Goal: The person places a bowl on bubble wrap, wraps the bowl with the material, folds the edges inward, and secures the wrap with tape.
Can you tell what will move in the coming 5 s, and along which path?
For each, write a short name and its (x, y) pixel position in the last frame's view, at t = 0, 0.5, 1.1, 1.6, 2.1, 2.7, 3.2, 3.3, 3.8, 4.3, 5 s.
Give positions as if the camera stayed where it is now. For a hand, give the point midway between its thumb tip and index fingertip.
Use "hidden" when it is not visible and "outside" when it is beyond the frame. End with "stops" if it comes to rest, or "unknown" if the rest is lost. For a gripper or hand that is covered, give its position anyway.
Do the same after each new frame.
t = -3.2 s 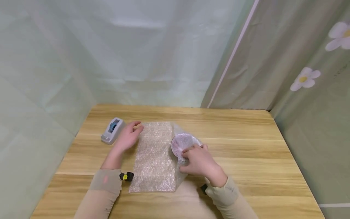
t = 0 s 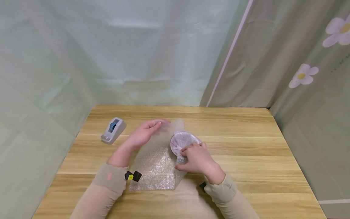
bubble wrap sheet: (165, 155) (170, 158) (173, 161) (176, 161) (179, 161) (181, 158) (181, 159) (181, 159) (179, 156) stops
left hand: (160, 123) (170, 136) (176, 148) (178, 149) (176, 155) (178, 160) (179, 161) (178, 160) (175, 159) stops
right hand: (172, 163) (172, 162) (173, 161) (177, 159) (182, 156) (181, 146) (181, 150) (181, 150) (179, 150) (176, 154) (175, 154)

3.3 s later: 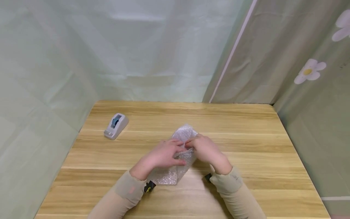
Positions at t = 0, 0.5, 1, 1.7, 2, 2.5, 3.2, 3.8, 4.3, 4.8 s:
bubble wrap sheet: (184, 155) (182, 153) (181, 153) (180, 153) (180, 152) (172, 154) stops
left hand: (181, 157) (178, 155) (178, 156) (177, 155) (177, 154) (142, 160) (131, 170) (128, 174) (127, 170) (126, 166)
right hand: (184, 147) (181, 147) (179, 150) stops

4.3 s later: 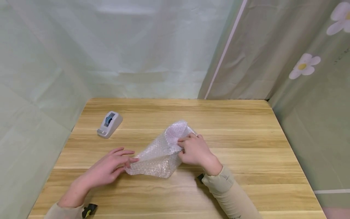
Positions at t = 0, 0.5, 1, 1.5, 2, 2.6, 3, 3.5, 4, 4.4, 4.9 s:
bubble wrap sheet: (165, 151) (166, 151) (168, 148) (173, 143) (176, 141) (180, 139) stops
left hand: (121, 170) (119, 165) (129, 150) (153, 133) (171, 126) (177, 133) (176, 135) (178, 143) stops
right hand: (173, 148) (173, 148) (172, 149) (177, 156) (178, 155) (172, 148) (175, 152) (183, 140) (183, 137) (177, 142) (176, 139)

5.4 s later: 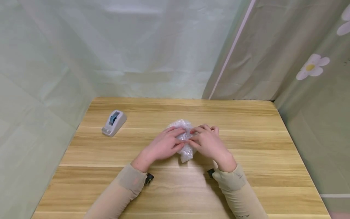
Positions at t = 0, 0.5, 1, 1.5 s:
left hand: (180, 144) (179, 144) (178, 144) (170, 142)

